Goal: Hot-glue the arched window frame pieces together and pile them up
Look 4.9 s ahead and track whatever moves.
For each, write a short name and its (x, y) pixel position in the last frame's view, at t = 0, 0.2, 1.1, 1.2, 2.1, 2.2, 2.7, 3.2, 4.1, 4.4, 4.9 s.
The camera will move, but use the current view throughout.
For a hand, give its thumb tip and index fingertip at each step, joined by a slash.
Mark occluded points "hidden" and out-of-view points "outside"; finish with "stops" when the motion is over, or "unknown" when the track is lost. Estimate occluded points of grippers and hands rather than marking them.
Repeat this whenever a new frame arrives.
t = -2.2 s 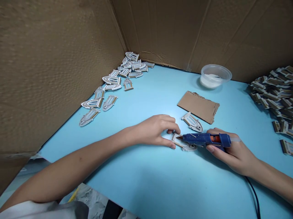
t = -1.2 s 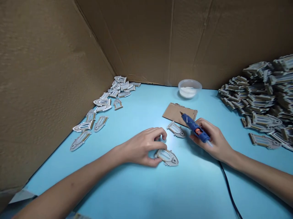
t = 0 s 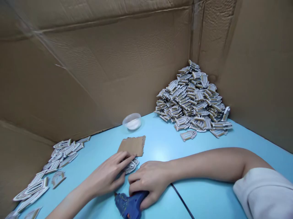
blue hot glue gun: (130, 205) (130, 205) (129, 200) (129, 201) (130, 204) (131, 204) (129, 203) (133, 204) (138, 160) (139, 163) (139, 163)
white arched window frame piece: (131, 167) (131, 167) (185, 115) (184, 116) (186, 115) (186, 115) (186, 116) (183, 117) hidden hidden hidden
white arched window frame piece: (134, 163) (134, 164) (185, 114) (185, 115) (186, 116) (186, 117) (186, 122) (182, 124) hidden hidden hidden
white arched window frame piece: (58, 179) (58, 179) (58, 179) (58, 179) (58, 179) (58, 179) (58, 179) (58, 179) (56, 181) (71, 185) (66, 190)
left hand: (124, 172)/(137, 158) (126, 172)/(137, 159) (183, 120)/(181, 111) (183, 121)/(181, 114) (185, 121)/(181, 118) (184, 122)/(182, 118) (184, 126)/(185, 118) (174, 133)/(172, 123) (54, 191)/(61, 179) (58, 185)/(65, 183) (45, 188)/(53, 186)
right hand: (138, 211)/(132, 195) (138, 210)/(132, 195) (136, 212)/(133, 195) (137, 213)/(133, 195) (139, 212)/(133, 194) (139, 211)/(133, 194) (138, 212)/(132, 194) (141, 211)/(135, 193) (142, 165)/(136, 157) (104, 177)/(101, 171) (61, 175)/(58, 169)

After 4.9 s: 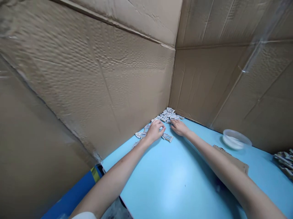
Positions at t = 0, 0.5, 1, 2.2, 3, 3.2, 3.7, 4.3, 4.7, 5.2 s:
white arched window frame piece: (167, 137) (176, 156) (203, 190) (204, 195) stops
white arched window frame piece: (174, 122) (192, 154) (211, 187) (211, 189) stops
small translucent window pane: hidden hidden hidden hidden (206, 171) (205, 172) (210, 184) (216, 188) (213, 189) (212, 189)
left hand: (165, 128)/(165, 130) (176, 163)/(179, 157) (216, 174)/(206, 170) (239, 139)/(236, 132) (208, 167)/(201, 167) (202, 169)/(197, 172) (203, 178)/(202, 182) (213, 190)/(220, 187) (212, 190)/(215, 186) (212, 190)/(213, 187)
right hand: (170, 128)/(169, 123) (194, 161)/(195, 164) outside/(205, 215) outside outside (221, 213)/(212, 205) (224, 204)/(214, 194) (227, 199)/(218, 191) (231, 201)/(225, 204) (229, 201)/(219, 200)

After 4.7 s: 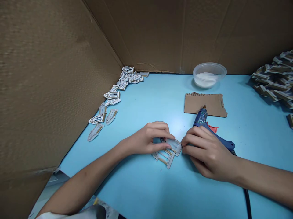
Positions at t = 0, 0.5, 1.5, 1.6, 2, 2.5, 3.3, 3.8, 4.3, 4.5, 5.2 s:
white arched window frame piece: (164, 156) (164, 156) (164, 156) (164, 156) (164, 156) (164, 156) (164, 156) (164, 156) (164, 156) (164, 156) (165, 147)
white arched window frame piece: (173, 145) (173, 145) (171, 140) stops
small translucent window pane: (174, 145) (174, 145) hidden hidden hidden hidden (171, 138) stops
small translucent window pane: hidden hidden hidden hidden hidden hidden (155, 140) (165, 152) (165, 150) stops
left hand: (172, 148)/(177, 142) (172, 148)/(176, 142) (214, 74)/(212, 76) (216, 72)/(212, 71) (215, 74)/(210, 69) (207, 69)/(201, 70) (159, 136)/(154, 140) (163, 156)/(166, 154) (164, 154)/(168, 146) (164, 156)/(168, 146) (161, 159)/(163, 151)
right hand: (191, 150)/(184, 155) (190, 150)/(180, 152) (180, 160)/(179, 152) (180, 161)/(179, 152) (180, 161)/(179, 152) (181, 160)/(179, 154) (181, 155)/(173, 148) (179, 164)/(168, 158) (180, 162)/(168, 154) (180, 162)/(169, 154) (178, 165)/(168, 156)

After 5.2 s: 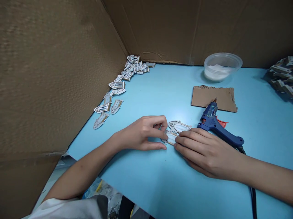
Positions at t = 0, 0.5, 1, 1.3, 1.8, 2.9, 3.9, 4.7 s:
blue hot glue gun: (214, 123) (211, 123) (238, 111) (240, 112) (233, 133) (229, 133) (251, 124) (225, 142)
white arched window frame piece: (171, 139) (171, 139) (184, 140) (184, 140) (184, 140) (184, 140) (185, 142) (188, 138)
white arched window frame piece: (179, 128) (179, 128) (189, 126) (196, 126) (195, 130) (194, 130) (196, 126) (196, 126)
small translucent window pane: (181, 128) (181, 128) (191, 126) (198, 126) (196, 130) (195, 131) (198, 126) (198, 126)
small translucent window pane: (172, 139) (172, 140) (185, 140) (185, 140) (185, 140) (185, 140) (187, 142) (190, 138)
left hand: (167, 149)/(169, 142) (172, 149)/(178, 135) (187, 125)/(187, 126) (190, 124)/(193, 124) (184, 128)/(193, 126) (185, 129)/(184, 128) (185, 136)/(184, 129) (185, 144)/(186, 134)
right hand: (184, 156)/(174, 147) (212, 133)/(226, 128) (241, 123)/(222, 121) (235, 137)/(223, 126) (226, 138)/(227, 139) (223, 139)/(226, 139) (245, 130)/(231, 133) (218, 149)/(222, 150)

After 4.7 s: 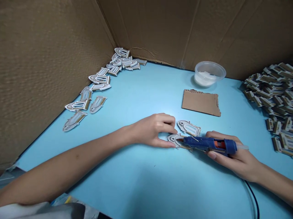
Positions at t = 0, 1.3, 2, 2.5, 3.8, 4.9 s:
blue hot glue gun: (212, 145) (230, 132) (229, 130) (214, 149) (210, 148) (210, 146)
white arched window frame piece: (179, 142) (184, 143) (174, 153) (184, 149) stops
small translucent window pane: (181, 142) (186, 143) (175, 151) (181, 147) stops
left hand: (176, 148)/(176, 137) (179, 154)/(182, 136) (171, 145)/(183, 145) (173, 151)/(176, 141) (174, 152)/(175, 141) (175, 153)/(174, 141)
right hand: (205, 151)/(209, 152) (226, 136)/(214, 142) (224, 133)/(213, 139) (210, 157)/(211, 157) (205, 154)/(209, 155) (206, 153)/(213, 155)

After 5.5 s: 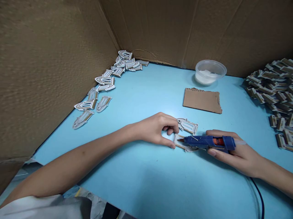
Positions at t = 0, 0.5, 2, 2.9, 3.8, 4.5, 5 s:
blue hot glue gun: (211, 142) (232, 126) (215, 134) (212, 133) (212, 133) (216, 135) (218, 119)
white arched window frame piece: (185, 144) (181, 153) (180, 156) stops
white arched window frame piece: (187, 126) (187, 126) (186, 131) (188, 136) stops
small translucent window pane: (189, 126) (189, 126) (184, 130) (186, 136) stops
small translucent window pane: (183, 142) (179, 152) (178, 155) stops
left hand: (177, 150)/(176, 137) (173, 155)/(177, 141) (175, 136)/(182, 124) (177, 138)/(183, 129) (178, 139)/(184, 129) (178, 139)/(184, 129) (176, 138)/(184, 127)
right hand: (206, 151)/(210, 151) (227, 129)/(216, 133) (210, 141)/(208, 139) (207, 140)/(205, 139) (207, 139)/(205, 140) (213, 140)/(204, 137) (213, 126)/(218, 123)

